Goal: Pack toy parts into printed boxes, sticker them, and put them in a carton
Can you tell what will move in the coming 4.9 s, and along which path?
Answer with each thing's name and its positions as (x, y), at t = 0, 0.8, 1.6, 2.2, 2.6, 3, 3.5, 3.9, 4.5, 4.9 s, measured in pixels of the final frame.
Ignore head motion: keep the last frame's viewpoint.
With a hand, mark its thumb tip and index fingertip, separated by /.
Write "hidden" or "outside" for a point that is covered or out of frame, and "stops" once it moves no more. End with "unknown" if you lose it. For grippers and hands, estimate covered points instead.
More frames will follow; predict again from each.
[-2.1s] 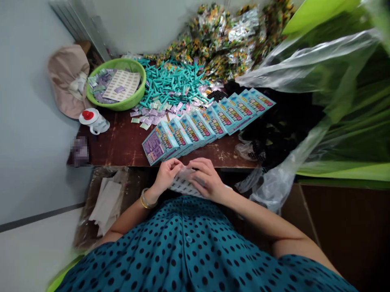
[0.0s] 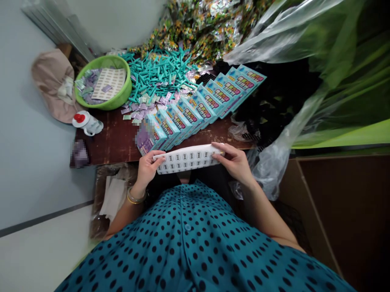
white sticker sheet: (188, 159) (188, 164) (189, 174) (181, 174) (179, 178) (180, 177) (182, 166) (187, 173) (183, 176) (186, 176)
left hand: (165, 157)/(165, 154) (170, 160)/(167, 156) (190, 161)/(187, 163) (183, 160)/(179, 164) (181, 165)/(179, 168) (183, 165)/(182, 168) (186, 159)/(185, 161) (185, 158)/(183, 162) (187, 162)/(182, 166) (183, 161)/(179, 167)
right hand: (213, 155)/(211, 144) (209, 154)/(210, 157) (206, 157)/(203, 156) (203, 140)/(204, 125) (186, 105)/(192, 85) (206, 98)/(206, 98) (188, 152)/(190, 149) (199, 156)/(197, 155) (195, 163)/(188, 150) (210, 118)/(210, 106)

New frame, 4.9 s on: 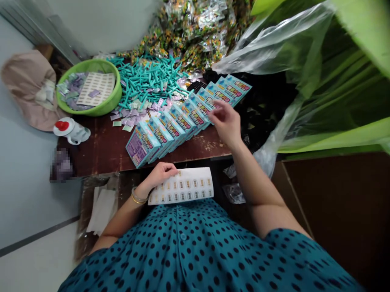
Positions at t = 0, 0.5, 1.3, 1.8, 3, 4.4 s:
white sticker sheet: (182, 187) (184, 192) (189, 174) (187, 180) (188, 183) (195, 180)
left hand: (179, 171)/(175, 176) (181, 175)/(176, 180) (181, 167)/(179, 169) (181, 164)/(179, 170) (187, 165)/(183, 170) (189, 169)/(188, 171)
right hand: (204, 127)/(203, 116) (215, 92)/(219, 89) (197, 166)/(193, 163) (200, 166)/(192, 163) (197, 162)/(188, 153) (203, 160)/(198, 155)

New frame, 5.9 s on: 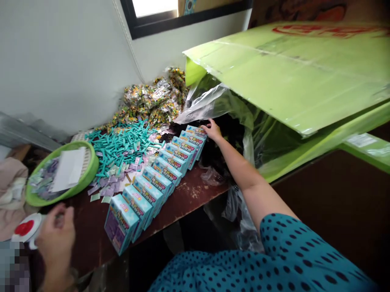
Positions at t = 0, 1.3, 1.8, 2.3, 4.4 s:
row of light blue printed toy boxes: (157, 180) (160, 181) (167, 175) (164, 182) (169, 167)
left hand: (71, 208)/(69, 203) (150, 228)/(138, 214) (156, 221)/(141, 211) (120, 227)/(105, 207) (140, 205)/(136, 193)
right hand: (199, 124)/(202, 123) (192, 152)/(188, 153) (204, 147)/(200, 141) (186, 173)/(185, 163) (204, 136)/(195, 141)

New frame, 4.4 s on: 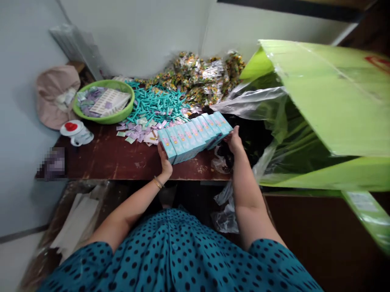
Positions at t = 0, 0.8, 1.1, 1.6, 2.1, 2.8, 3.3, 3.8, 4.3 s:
row of light blue printed toy boxes: (195, 137) (194, 135) (195, 137) (196, 136) (192, 135) (191, 136) (180, 142) (173, 154) (171, 155)
left hand: (162, 152)/(159, 144) (163, 152)/(160, 144) (165, 150)/(160, 142) (164, 150)/(159, 142) (163, 149)/(159, 142) (163, 149)/(159, 142) (147, 144)/(151, 140) (132, 151)/(143, 159) (142, 174)/(136, 170)
right hand: (242, 124)/(226, 127) (172, 150)/(172, 137) (192, 139)/(189, 131) (195, 140)/(196, 129) (220, 125)/(219, 119) (227, 117)/(227, 118) (217, 127)/(215, 128) (215, 139)/(204, 146) (197, 167)/(200, 158)

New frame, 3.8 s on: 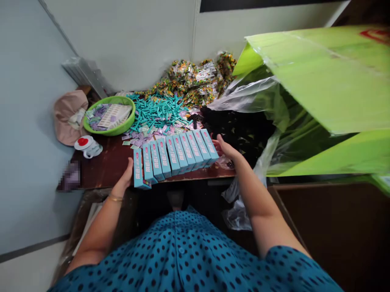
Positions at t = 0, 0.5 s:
left hand: (137, 157)/(149, 164) (148, 177)/(143, 174)
right hand: (214, 136)/(205, 145) (200, 165)/(202, 157)

